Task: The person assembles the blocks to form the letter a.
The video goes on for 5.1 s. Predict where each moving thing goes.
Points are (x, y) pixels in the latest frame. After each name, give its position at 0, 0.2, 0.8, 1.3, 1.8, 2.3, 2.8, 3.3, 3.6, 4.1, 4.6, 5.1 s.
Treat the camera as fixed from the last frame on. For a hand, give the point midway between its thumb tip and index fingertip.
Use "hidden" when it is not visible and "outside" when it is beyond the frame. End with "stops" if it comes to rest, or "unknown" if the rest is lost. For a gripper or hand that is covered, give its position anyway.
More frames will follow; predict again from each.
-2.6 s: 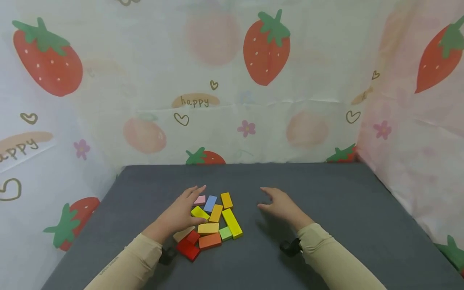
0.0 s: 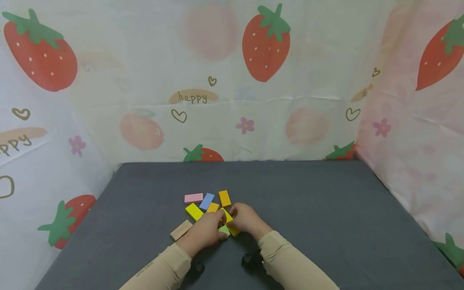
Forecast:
long yellow block: (230, 222) (230, 223) (237, 226) (258, 214) (281, 205) (287, 205) (290, 207) (290, 208) (288, 209) (287, 213) stops
small green block: (224, 231) (224, 234) (225, 228) (239, 224) (264, 227) (285, 228) (290, 231) (289, 231) (290, 230) (291, 234) stops
left hand: (225, 224) (225, 224) (225, 221) (236, 217) (259, 219) (278, 220) (282, 222) (279, 227) (280, 227) (280, 231) stops
right hand: (227, 215) (227, 216) (234, 220) (254, 208) (275, 198) (282, 199) (284, 201) (286, 203) (283, 204) (282, 209) (283, 211) (283, 213)

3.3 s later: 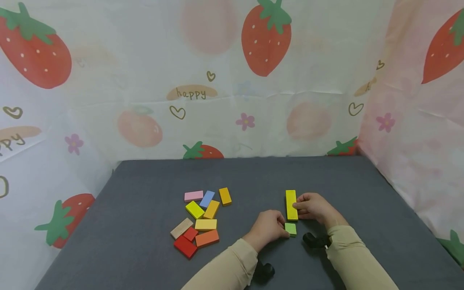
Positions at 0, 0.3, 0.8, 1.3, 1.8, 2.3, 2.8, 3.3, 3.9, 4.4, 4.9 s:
left hand: (281, 225) (281, 225) (282, 229) (282, 229) (282, 230) (282, 230) (282, 229) (280, 227) (245, 206) (215, 207) (208, 214)
right hand: (287, 201) (285, 202) (283, 206) (284, 209) stops

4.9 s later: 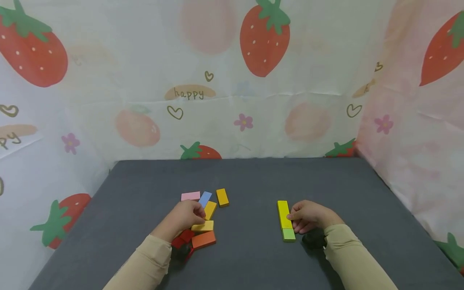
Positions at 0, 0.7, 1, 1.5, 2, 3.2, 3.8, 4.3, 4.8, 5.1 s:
pale yellow block: (203, 226) (205, 226) (205, 225) (205, 226) (209, 217) (262, 199) (268, 201) stops
left hand: (205, 215) (204, 220) (204, 221) (204, 220) (209, 210) (258, 193) (263, 195) stops

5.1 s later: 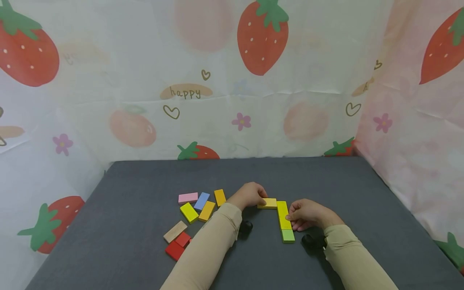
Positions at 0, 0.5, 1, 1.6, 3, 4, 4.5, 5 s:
golden orange block: (220, 197) (220, 197) (220, 197) (221, 199) (227, 199) (242, 197) (247, 202) (248, 202)
left hand: (262, 197) (251, 188) (228, 184) (218, 190) (225, 190) (240, 191) (244, 195) (245, 195)

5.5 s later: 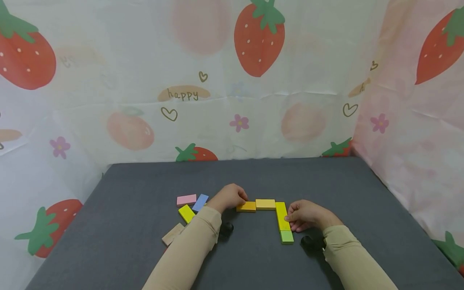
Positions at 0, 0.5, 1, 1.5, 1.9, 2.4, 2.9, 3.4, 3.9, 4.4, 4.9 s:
left hand: (243, 198) (245, 202) (244, 200) (245, 200) (244, 200) (243, 200) (237, 193) (219, 196) (207, 200) (207, 203) (213, 209)

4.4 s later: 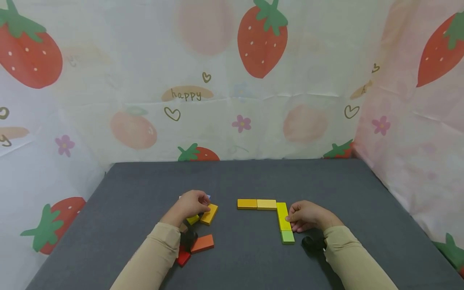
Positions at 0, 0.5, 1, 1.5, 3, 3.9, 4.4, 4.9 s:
light orange block: (209, 213) (213, 216) (215, 216) (222, 217) (290, 252) (293, 256) stops
left hand: (209, 202) (215, 208) (215, 211) (224, 209) (280, 239) (279, 247) (282, 261) (283, 263)

